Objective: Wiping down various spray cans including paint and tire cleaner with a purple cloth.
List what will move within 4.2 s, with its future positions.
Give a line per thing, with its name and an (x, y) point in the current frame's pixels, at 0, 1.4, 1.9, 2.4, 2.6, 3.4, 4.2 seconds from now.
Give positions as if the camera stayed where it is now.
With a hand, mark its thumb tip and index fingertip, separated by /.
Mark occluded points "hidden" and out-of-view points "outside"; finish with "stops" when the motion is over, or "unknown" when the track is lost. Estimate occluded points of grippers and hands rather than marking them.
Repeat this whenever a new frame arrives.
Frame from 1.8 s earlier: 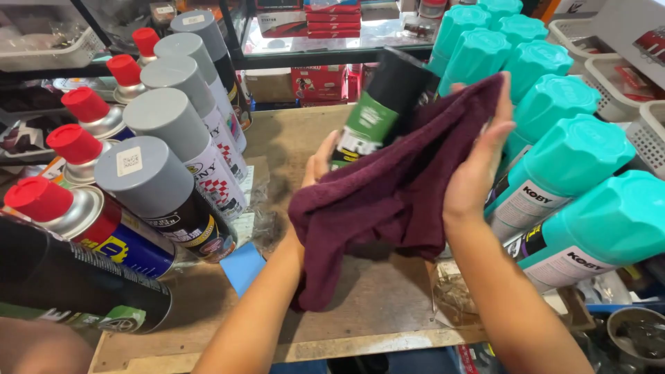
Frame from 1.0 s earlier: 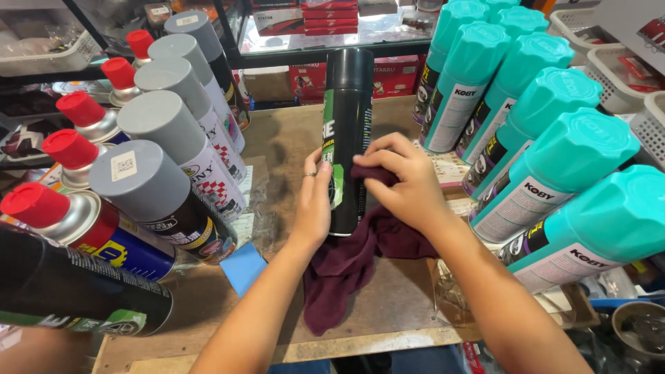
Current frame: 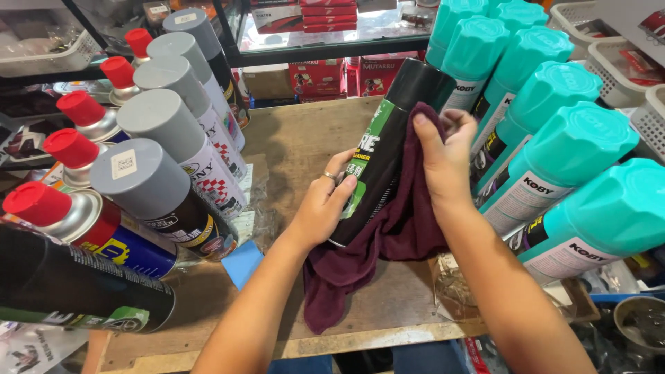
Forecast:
black and green tire foam cleaner can: (382, 154) (357, 147) (336, 147) (370, 141) (389, 146) (352, 138) (400, 152)
purple cloth: (382, 231) (369, 240) (361, 253) (367, 243) (378, 232) (362, 253) (389, 229)
left hand: (352, 178)/(360, 150) (332, 157)/(339, 143) (309, 157)/(319, 144) (349, 182)/(344, 143) (367, 197)/(362, 146) (326, 165)/(328, 141) (378, 207)/(368, 147)
right hand: (414, 113)/(448, 110) (372, 146)/(422, 118) (353, 218)/(377, 150) (360, 157)/(430, 103) (415, 118)/(455, 106) (327, 200)/(365, 151) (448, 119)/(442, 110)

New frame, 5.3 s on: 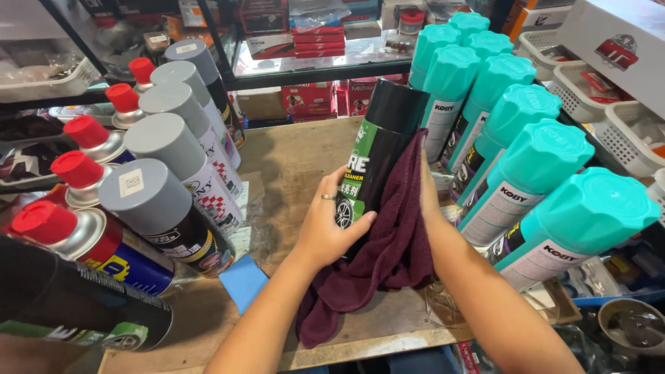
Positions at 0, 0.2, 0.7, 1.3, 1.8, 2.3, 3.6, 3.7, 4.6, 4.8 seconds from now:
black and green tire foam cleaner can: (372, 168) (376, 166) (374, 162) (366, 165) (358, 167) (356, 172) (323, 158) (325, 155) (323, 163) (326, 165)
purple cloth: (379, 249) (378, 250) (383, 247) (379, 250) (372, 259) (381, 220) (361, 256) (358, 254) (343, 240) (351, 247)
left hand: (376, 217)/(349, 167) (375, 217)/(353, 164) (383, 216)/(347, 166) (376, 213)/(337, 172) (359, 200)/(345, 177) (359, 208)/(349, 178) (310, 175)/(328, 174) (313, 178)/(324, 168) (317, 188)/(330, 181) (315, 186)/(332, 179)
right hand: (413, 143)/(393, 145) (420, 136)/(398, 143) (424, 146)/(405, 157) (409, 141)/(396, 137) (395, 155)/(386, 150) (385, 84)/(456, 36) (335, 231)/(325, 196) (333, 230)/(325, 193) (323, 152)/(335, 107) (330, 181)/(338, 137)

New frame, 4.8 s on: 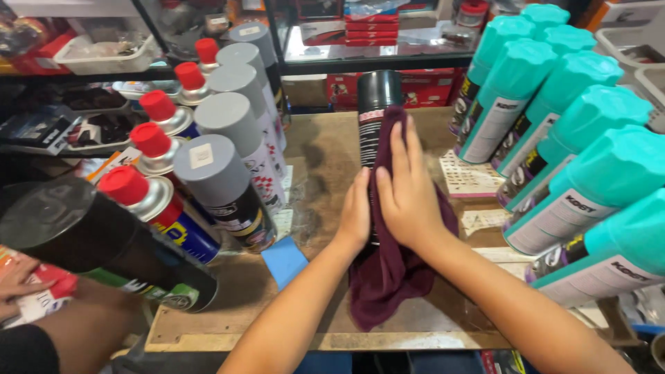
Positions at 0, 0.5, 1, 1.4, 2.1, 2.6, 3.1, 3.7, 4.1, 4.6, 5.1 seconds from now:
black and green tire foam cleaner can: (372, 154) (410, 161) (429, 171) (370, 144) (379, 155) (429, 179) (411, 168) (386, 144) (437, 172) (354, 159) (413, 173)
purple cloth: (397, 239) (409, 242) (417, 256) (410, 248) (395, 246) (419, 252) (408, 261) (392, 246) (430, 239) (395, 249) (412, 252)
left hand: (360, 175)/(376, 169) (396, 188)/(406, 178) (417, 209)/(415, 178) (366, 168)/(370, 169) (362, 175)/(382, 179) (403, 219)/(405, 190) (389, 203)/(390, 166) (356, 172)/(380, 166) (405, 205)/(420, 181) (330, 159)/(355, 170) (397, 186)/(415, 169)
right hand: (380, 170)/(394, 126) (424, 175)/(449, 132) (461, 174)/(485, 138) (378, 210)/(379, 164) (384, 207)/(408, 150) (489, 175)/(463, 147) (429, 192)/(456, 146) (362, 236)/(366, 183) (479, 181)/(540, 126) (352, 245)/(340, 202) (433, 174)/(474, 119)

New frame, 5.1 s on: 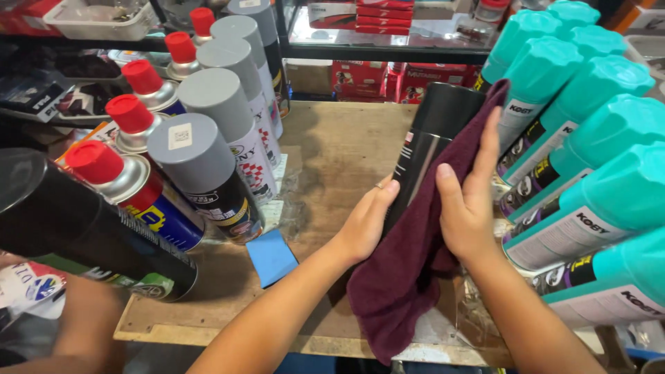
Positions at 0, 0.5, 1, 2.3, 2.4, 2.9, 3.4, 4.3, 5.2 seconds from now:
black and green tire foam cleaner can: (420, 166) (387, 167) (421, 165) (424, 172) (421, 173) (418, 165) stops
purple cloth: (410, 249) (407, 251) (410, 263) (423, 265) (425, 266) (418, 262) stops
left hand: (401, 178)/(422, 162) (373, 153)/(392, 166) (404, 171)/(417, 162) (408, 178)/(425, 167) (396, 174)/(413, 168) (412, 167)/(412, 168) (401, 172)/(415, 170) (396, 173)/(407, 174) (399, 175)/(415, 172)
right hand: (442, 169)/(493, 113) (409, 181)/(428, 136) (452, 171)/(456, 136) (444, 183)/(456, 138) (443, 185)/(452, 137) (432, 169)/(442, 145) (436, 181)/(447, 137) (439, 175)/(446, 137) (412, 182)/(442, 136)

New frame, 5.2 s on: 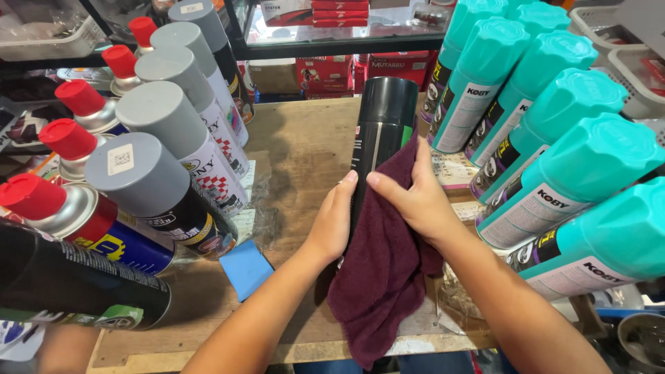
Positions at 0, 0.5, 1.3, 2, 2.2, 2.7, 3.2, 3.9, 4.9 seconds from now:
black and green tire foam cleaner can: (374, 161) (374, 162) (378, 161) (380, 159) (379, 159) (365, 160) (365, 162) (365, 163) (394, 168)
purple cloth: (382, 258) (386, 258) (391, 258) (392, 256) (391, 256) (382, 256) (381, 257) (387, 260) (419, 257)
left hand: (354, 173)/(374, 167) (357, 172)/(367, 169) (367, 174)/(369, 171) (374, 178)/(378, 171) (371, 178)/(378, 171) (349, 167)/(362, 163) (352, 161)/(365, 165) (355, 165)/(359, 167) (381, 196)/(379, 173)
right hand: (369, 179)/(395, 128) (393, 158)/(398, 127) (391, 167)/(403, 119) (387, 160)/(407, 123) (392, 158)/(408, 122) (396, 156)/(397, 130) (398, 155)/(390, 135) (357, 197)/(391, 132) (415, 168)/(406, 143)

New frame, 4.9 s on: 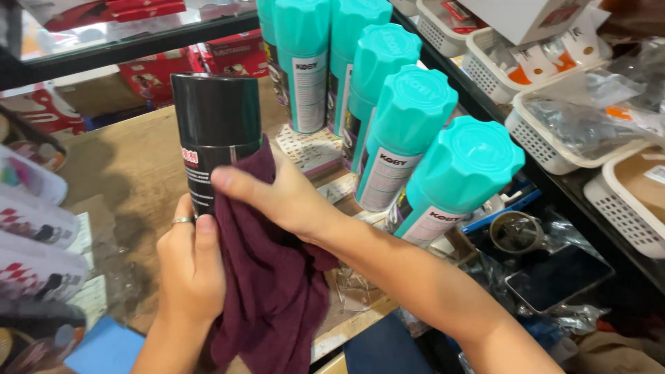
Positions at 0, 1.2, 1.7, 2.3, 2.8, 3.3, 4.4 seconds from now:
black and green tire foam cleaner can: (218, 182) (202, 184) (197, 181) (180, 166) (183, 171) (201, 190) (211, 203)
purple cloth: (270, 270) (257, 292) (264, 291) (253, 273) (244, 297) (268, 276) (273, 292)
left hand: (208, 221)/(210, 191) (179, 222)/(193, 185) (171, 209)/(185, 193) (172, 218)/(189, 193) (186, 201)/(170, 175) (169, 198)/(196, 176) (180, 222)/(212, 194)
right hand: (223, 182)/(216, 153) (176, 211)/(205, 188) (170, 224)/(220, 139) (183, 282)/(152, 214) (174, 299)/(132, 258) (229, 175)/(202, 133) (217, 209)/(245, 120)

